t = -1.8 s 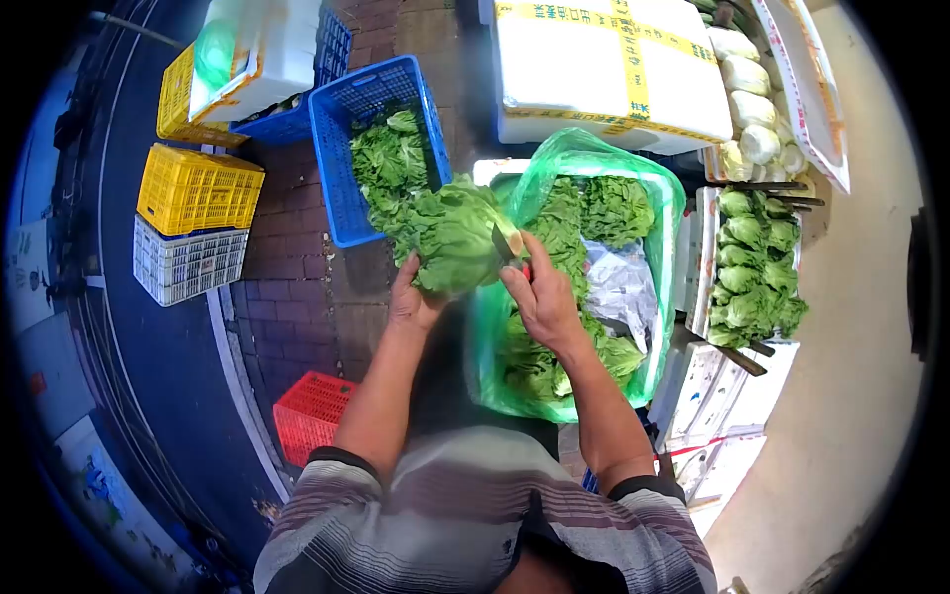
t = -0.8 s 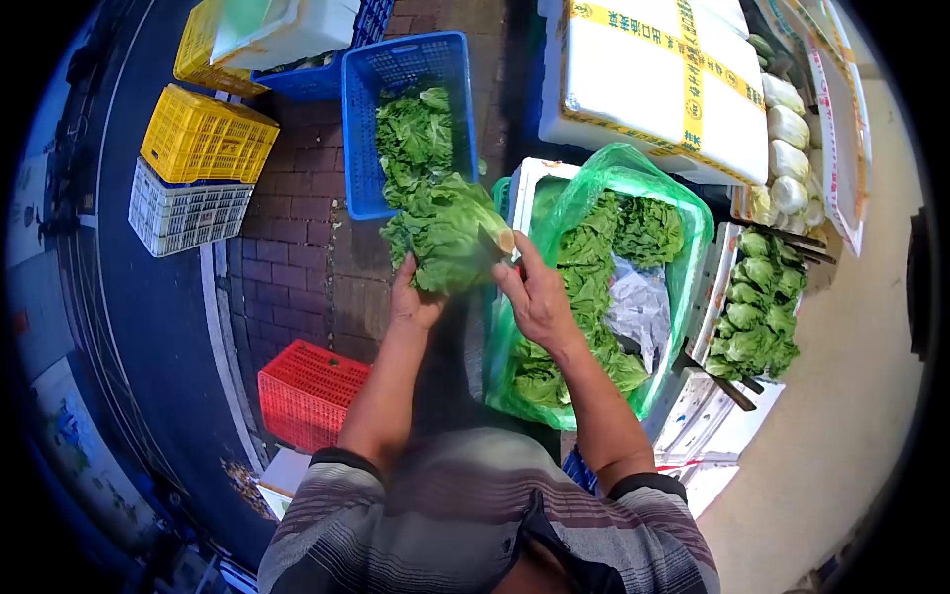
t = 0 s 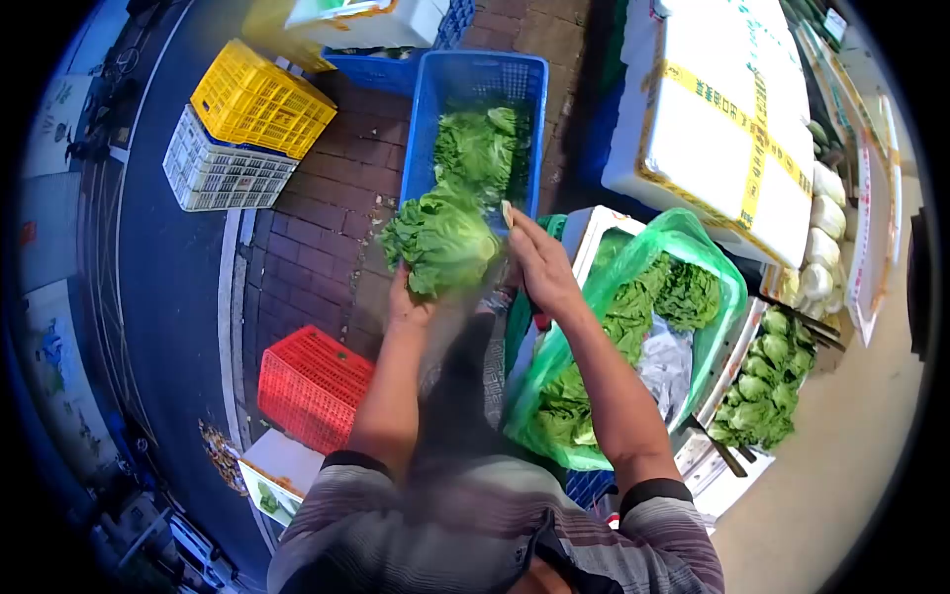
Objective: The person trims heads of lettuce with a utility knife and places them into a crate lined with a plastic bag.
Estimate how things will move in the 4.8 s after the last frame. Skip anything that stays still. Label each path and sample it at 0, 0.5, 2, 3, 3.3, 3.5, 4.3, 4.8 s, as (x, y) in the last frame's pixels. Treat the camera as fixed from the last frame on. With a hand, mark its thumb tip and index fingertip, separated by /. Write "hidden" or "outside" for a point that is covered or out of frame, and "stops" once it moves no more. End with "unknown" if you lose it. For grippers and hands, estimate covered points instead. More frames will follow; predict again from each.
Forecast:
red and black utility knife: (537, 309) (517, 275) (526, 312) (553, 281) (560, 279) (564, 282) (567, 324) (616, 389)
head of green lettuce: (442, 242) (425, 217) (477, 221) (502, 234) (506, 238) (507, 240) (516, 249) (645, 314)
left hand: (401, 259)/(416, 245) (385, 233)/(394, 211) (441, 211)/(473, 206) (469, 226)/(496, 216) (473, 231)/(500, 220) (473, 232)/(501, 220) (472, 228)/(502, 228) (580, 258)/(599, 264)
right hand: (515, 232)/(506, 212) (489, 221)/(492, 229) (524, 248)/(509, 258) (534, 273)/(544, 270) (541, 272)/(547, 273) (544, 277)/(548, 278) (532, 272)/(544, 250) (632, 335)/(624, 321)

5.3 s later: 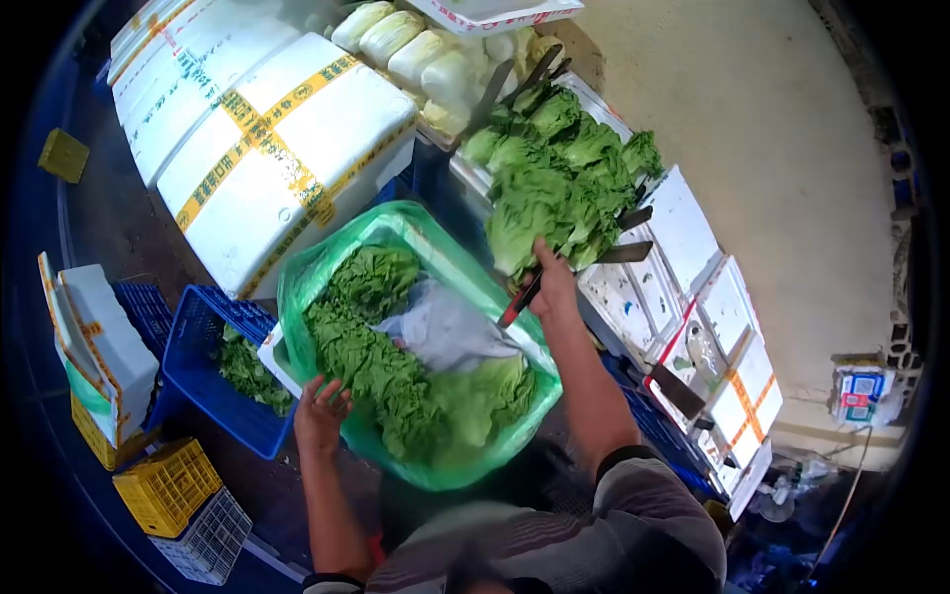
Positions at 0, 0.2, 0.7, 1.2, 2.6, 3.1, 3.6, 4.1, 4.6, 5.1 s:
red and black utility knife: (520, 301) (526, 208) (503, 165) (506, 232) (401, 333) (410, 297) (385, 406) (309, 440) (286, 456) (265, 481)
head of green lettuce: (530, 217) (536, 146) (514, 111) (509, 122) stops
head of green lettuce: (374, 282) (374, 282) (374, 282) (374, 282) (374, 279) (356, 294) (331, 356) (285, 411) (271, 440) (246, 478)
left hand: (302, 387)/(320, 378) (283, 412)/(301, 405) (306, 515)/(320, 519) (288, 449)/(294, 444) (334, 421)/(339, 414) (334, 382)/(342, 377) (301, 354)/(330, 339) (249, 426)/(262, 403) (240, 457)/(255, 433) (225, 499)/(233, 475)
right hand: (538, 237)/(536, 244) (550, 153)/(550, 165) (506, 114)/(510, 126) (498, 172)/(493, 181) (399, 282)/(414, 280) (390, 294)/(399, 286) (373, 399)/(365, 381) (315, 453)/(298, 409) (291, 467)/(275, 436) (261, 484)/(249, 468)

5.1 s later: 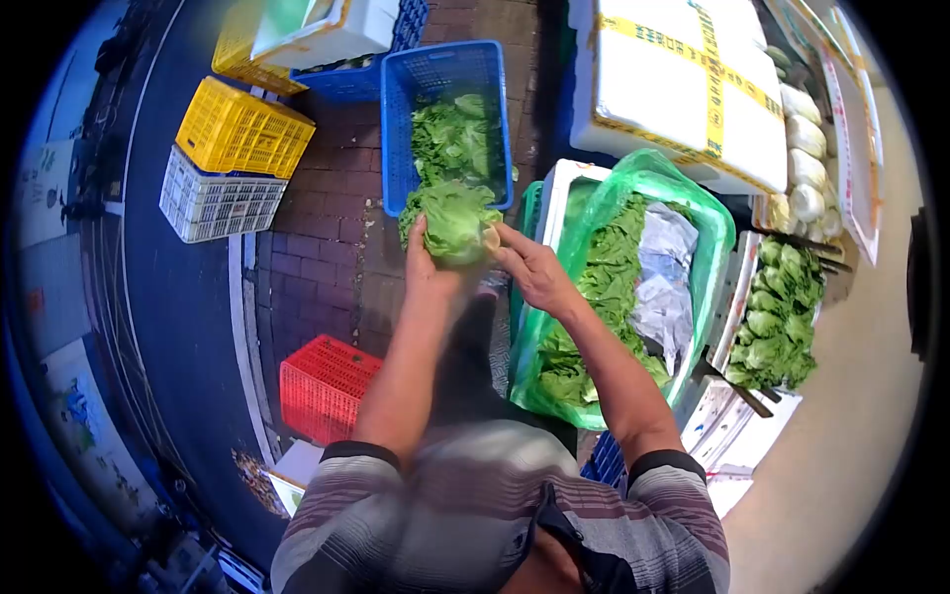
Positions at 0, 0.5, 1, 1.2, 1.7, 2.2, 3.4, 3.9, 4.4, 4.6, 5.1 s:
red and black utility knife: (500, 254) (486, 252) (421, 218) (442, 227) (504, 278) (508, 306) (603, 268) (603, 286) (592, 304) (590, 300) (597, 295)
head of green lettuce: (451, 221) (371, 207) (365, 203) (383, 203) (471, 198) (471, 222) (600, 208) (624, 216) (612, 228) (611, 227) (603, 224)
left hand: (419, 213)/(449, 205) (338, 225)/(357, 201) (361, 230)/(375, 213) (386, 225)/(388, 210) (390, 204)/(389, 185) (432, 217)/(460, 210) (564, 255)/(556, 248) (592, 251)/(585, 248) (590, 245)/(582, 246) (592, 244)/(582, 243) (577, 242)/(574, 243)
right hand: (498, 253)/(493, 225) (431, 180)/(434, 170) (414, 228)/(418, 215) (429, 238)/(434, 211) (494, 225)/(488, 222) (506, 239)/(489, 251) (605, 245)/(603, 245) (632, 246)/(625, 249) (630, 241)/(611, 249) stops

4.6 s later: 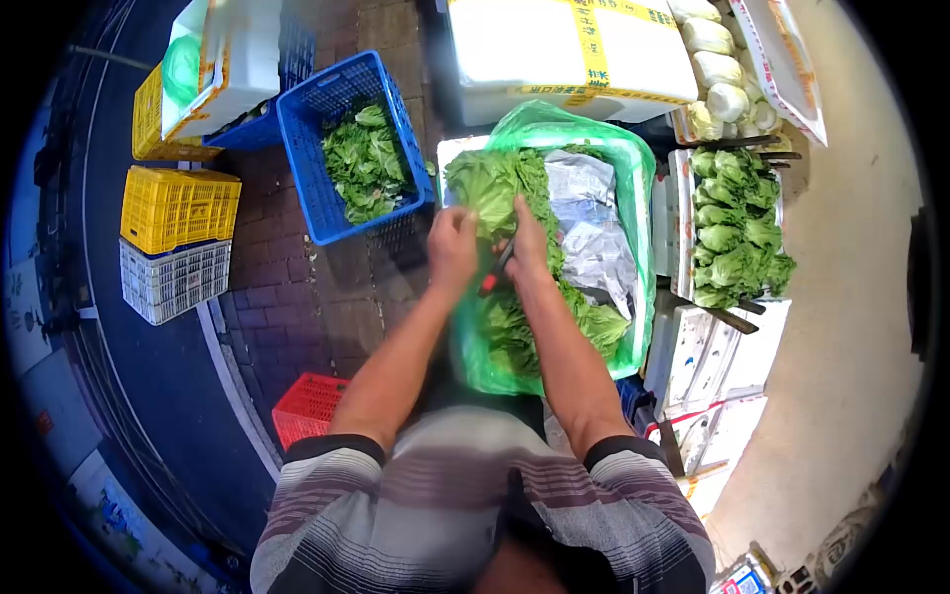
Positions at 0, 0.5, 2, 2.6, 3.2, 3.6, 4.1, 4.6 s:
red and black utility knife: (497, 269) (502, 261) (714, 224) (693, 287) (548, 399) (565, 396) (597, 393) (594, 320)
head of green lettuce: (494, 190) (486, 190) (748, 200) (743, 207) stops
head of green lettuce: hidden hidden (556, 331) (556, 331) (559, 324) (570, 316) (587, 304) (555, 264)
left hand: (472, 214)/(465, 216) (457, 216)/(458, 218) (356, 299)/(356, 310) (415, 256)/(414, 258) (539, 348)/(527, 336) (561, 331)/(557, 333) (595, 279)/(603, 285) (551, 244)/(574, 245)
right hand: (521, 195)/(506, 209) (518, 197)/(507, 210) (748, 209)/(736, 213) (716, 252)/(708, 253) (560, 354)/(559, 355) (580, 355)/(577, 352) (610, 346)/(602, 339) (585, 321)/(614, 294)

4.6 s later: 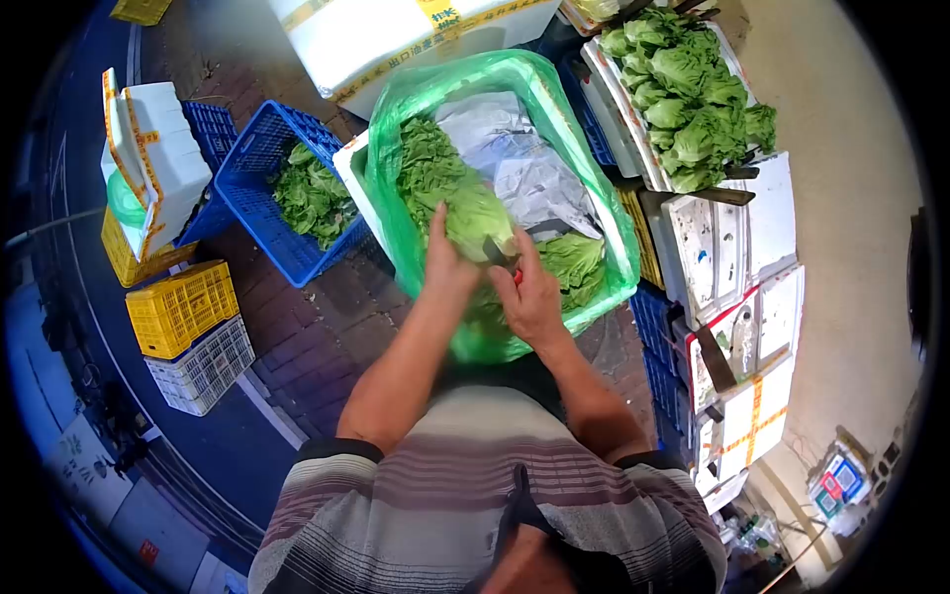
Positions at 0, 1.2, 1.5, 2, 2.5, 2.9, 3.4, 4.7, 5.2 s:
red and black utility knife: (506, 263) (480, 246) (467, 246) (437, 249) (468, 338) (577, 265) (680, 189) (593, 290) (576, 323)
head of green lettuce: (475, 217) (448, 219) (432, 220) (408, 224) (332, 234) (450, 211) (722, 134) (705, 104) (705, 104)
head of green lettuce: (469, 274) (469, 274) (469, 274) (469, 274) (469, 274) (469, 274) (469, 274) (469, 274) (490, 275)
left hand: (441, 203)/(473, 191) (415, 202)/(444, 192) (399, 207)/(426, 197) (376, 217)/(403, 203) (288, 238)/(314, 216) (417, 201)/(430, 177) (604, 146)/(587, 130) (470, 294)/(434, 259) (498, 301)/(462, 258)
right hand: (495, 268)/(520, 226) (479, 261)/(485, 225) (465, 264)/(468, 224) (440, 269)/(441, 232) (417, 280)/(418, 267) (491, 247)/(500, 215) (719, 151)/(712, 156) (593, 248)/(601, 257) (578, 276)/(581, 275)

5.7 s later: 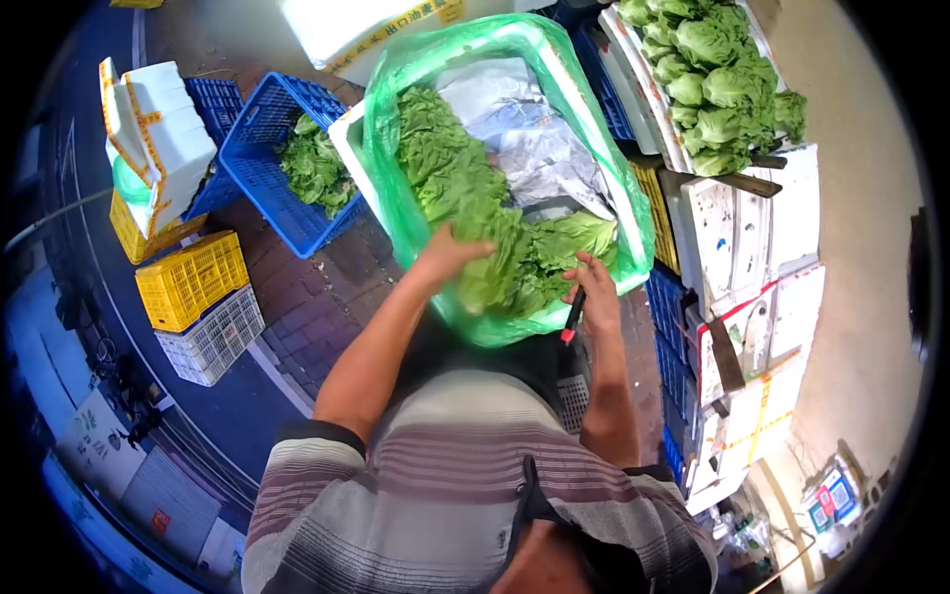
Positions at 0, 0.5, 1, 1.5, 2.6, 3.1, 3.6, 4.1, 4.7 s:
red and black utility knife: (574, 312) (459, 255) (414, 249) (399, 234) (376, 254) (434, 284) (496, 315) (711, 202) (715, 193)
head of green lettuce: (490, 258) (415, 200) (390, 212) (381, 211) (363, 232) (257, 260) (453, 197) (757, 149) (738, 140)
left hand: (489, 245)/(462, 222) (372, 194)/(411, 177) (357, 206)/(383, 188) (350, 211)/(370, 193) (330, 230)/(353, 217) (228, 281)/(245, 249) (432, 220)/(431, 165) (529, 205)/(513, 179) (440, 224)/(430, 213)
right hand: (582, 266)/(578, 254) (447, 271)/(461, 223) (402, 257)/(418, 206) (403, 249)/(401, 206) (385, 261)/(366, 229) (323, 259)/(338, 248) (446, 247)/(465, 206) (755, 166)/(748, 165) (740, 140)/(757, 157)

